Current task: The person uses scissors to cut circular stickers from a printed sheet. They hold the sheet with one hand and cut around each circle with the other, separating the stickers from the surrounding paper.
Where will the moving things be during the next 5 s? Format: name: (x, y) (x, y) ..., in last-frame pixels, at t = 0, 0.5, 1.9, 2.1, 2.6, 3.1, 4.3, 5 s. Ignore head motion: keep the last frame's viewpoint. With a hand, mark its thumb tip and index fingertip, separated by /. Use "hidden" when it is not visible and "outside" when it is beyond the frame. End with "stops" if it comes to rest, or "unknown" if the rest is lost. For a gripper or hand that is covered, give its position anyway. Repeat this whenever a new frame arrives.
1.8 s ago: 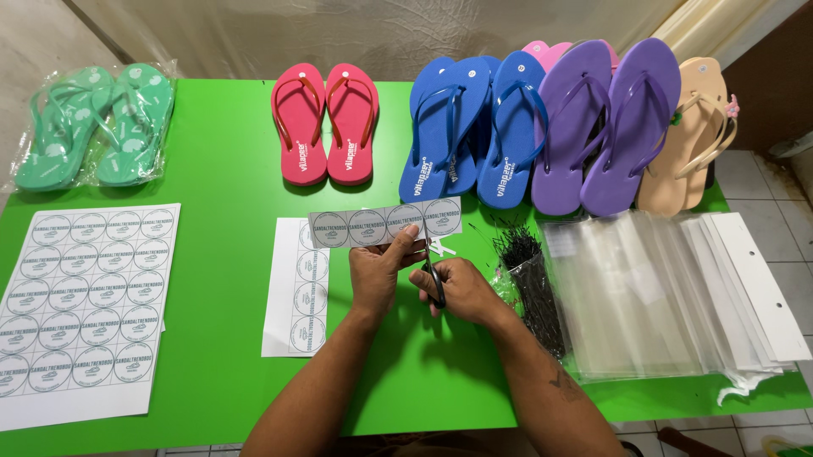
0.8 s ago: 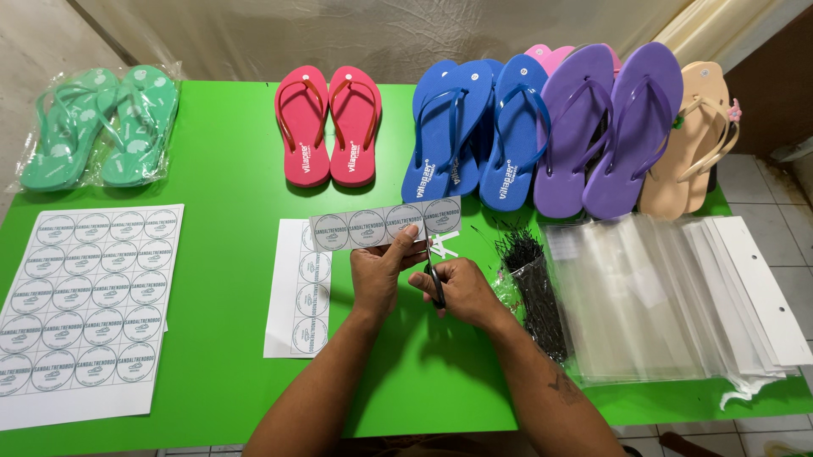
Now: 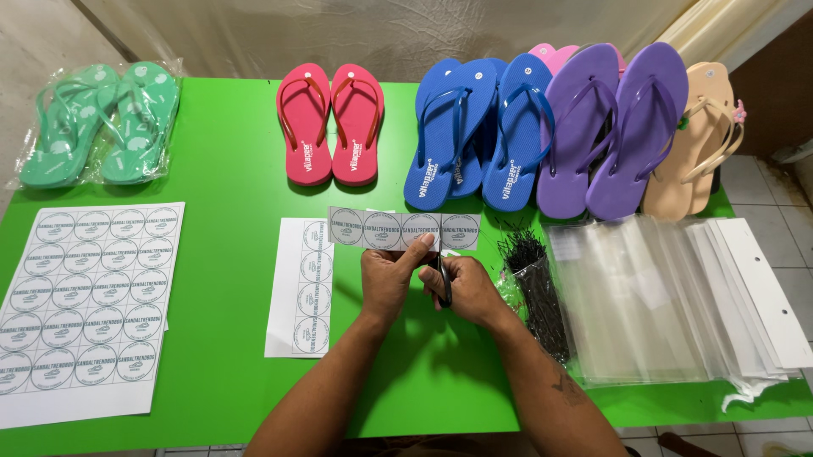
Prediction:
black-handled scissors: (442, 269) (442, 270) (440, 270) (433, 275) (449, 253) (463, 247) (493, 236) (500, 239)
strip of printed round stickers: (403, 230) (400, 230) (399, 232) (402, 220) (328, 197) (333, 214) (404, 216) (418, 226)
single square-cut sticker: hidden hidden hidden (451, 238) (384, 204) (380, 215) stops
left hand: (425, 239)/(429, 242) (424, 239)/(429, 245) (425, 240)/(430, 246) (423, 238)/(420, 233) (369, 210)/(363, 209) (369, 225)/(359, 232) (413, 228)/(409, 229) (425, 234)/(422, 242)
right hand: (421, 272)/(432, 293) (420, 271)/(433, 292) (417, 271)/(434, 294) (411, 278)/(427, 295) (422, 260)/(429, 267) (435, 246)/(440, 258) (460, 242)/(481, 220) (464, 241)/(488, 215)

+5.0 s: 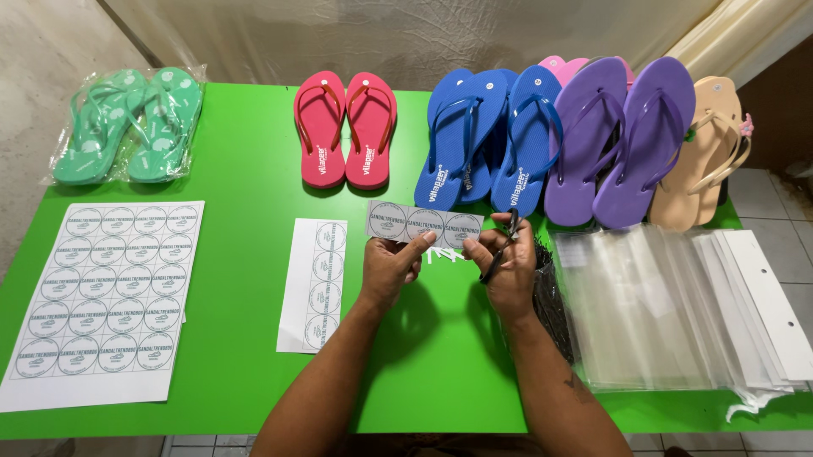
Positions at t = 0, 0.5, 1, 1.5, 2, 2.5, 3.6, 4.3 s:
black-handled scissors: (504, 241) (502, 244) (449, 276) stops
strip of printed round stickers: (424, 227) (417, 222) (387, 210) (383, 208) (403, 218) (419, 228) stops
left hand: (430, 236)/(427, 244) (424, 231)/(424, 239) (396, 219)/(396, 224) (390, 217)/(391, 213) (409, 227)/(409, 220) (425, 237)/(427, 234) stops
right hand: (469, 243)/(493, 218) (467, 244)/(489, 219) (431, 286)/(435, 299) (431, 288)/(438, 303) (429, 286)/(430, 305) (431, 289)/(438, 301) stops

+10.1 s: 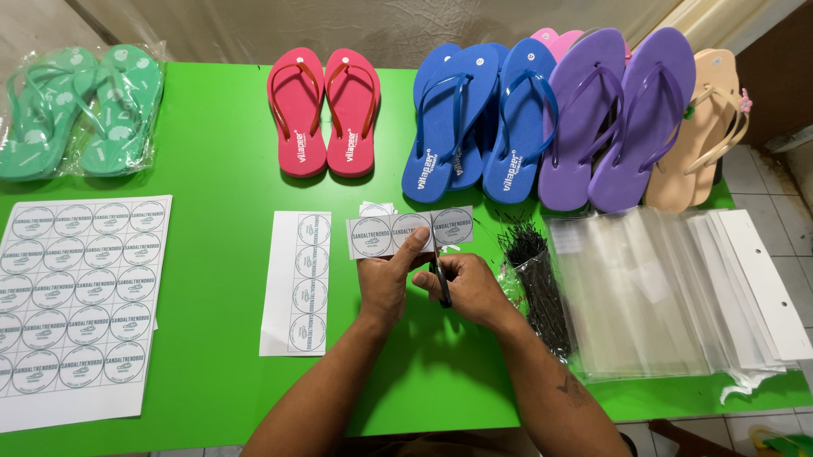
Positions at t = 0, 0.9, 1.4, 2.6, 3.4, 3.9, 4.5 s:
black-handled scissors: (440, 267) (437, 266) (434, 266) (452, 250) (450, 251) (450, 251) (463, 242)
strip of printed round stickers: (409, 232) (409, 236) (409, 236) (329, 209) (339, 209) (341, 208) (394, 231)
single square-cut sticker: hidden hidden (454, 233) (377, 210) (382, 218) stops
left hand: (421, 232)/(418, 226) (423, 235)/(420, 229) (422, 235)/(422, 234) (357, 207)/(357, 214) (365, 215)/(360, 221) (366, 214)/(360, 219) (430, 237)/(426, 240)
right hand: (416, 278)/(434, 292) (414, 278)/(431, 291) (412, 277)/(434, 295) (432, 255)/(431, 274) (426, 258)/(430, 273) (424, 259)/(431, 274) (431, 253)/(448, 228)

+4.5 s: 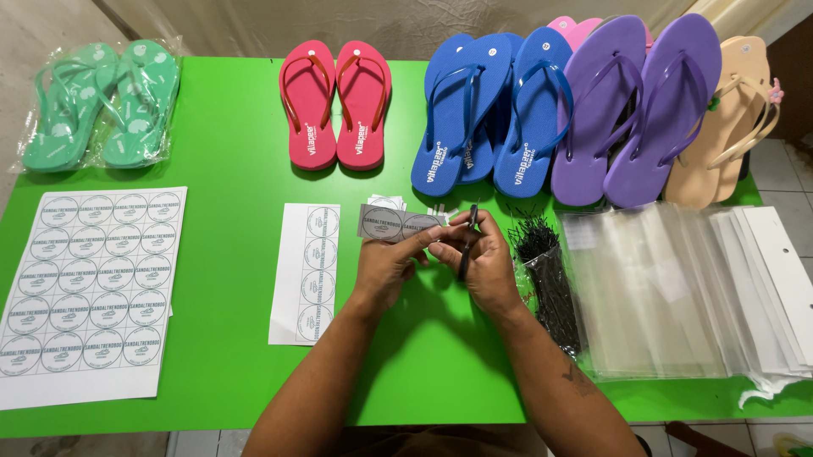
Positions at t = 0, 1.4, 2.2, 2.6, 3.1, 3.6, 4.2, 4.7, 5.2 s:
black-handled scissors: (469, 236) (436, 275) (445, 269) stops
strip of printed round stickers: (399, 225) (417, 207) (437, 216) (439, 217) (438, 217) (435, 214) stops
left hand: (435, 231)/(432, 234) (405, 217)/(410, 212) (425, 224)/(430, 222) (426, 225)/(431, 224) (425, 224)/(430, 223) (423, 224)/(429, 221) stops
right hand: (436, 247)/(453, 222) (441, 282)/(418, 310) (437, 281)/(438, 302) (438, 282)/(438, 300) (434, 280)/(438, 299) (429, 277)/(442, 300) stops

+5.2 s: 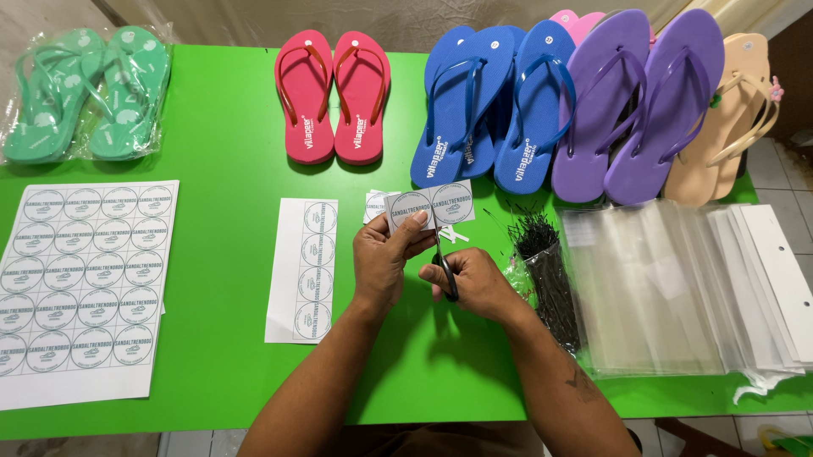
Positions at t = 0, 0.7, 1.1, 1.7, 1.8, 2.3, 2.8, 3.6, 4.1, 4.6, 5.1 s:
strip of printed round stickers: (429, 206) (423, 210) (428, 213) (428, 215) (429, 215) (428, 214) (428, 216) (434, 222) (431, 222) (430, 221) (426, 227)

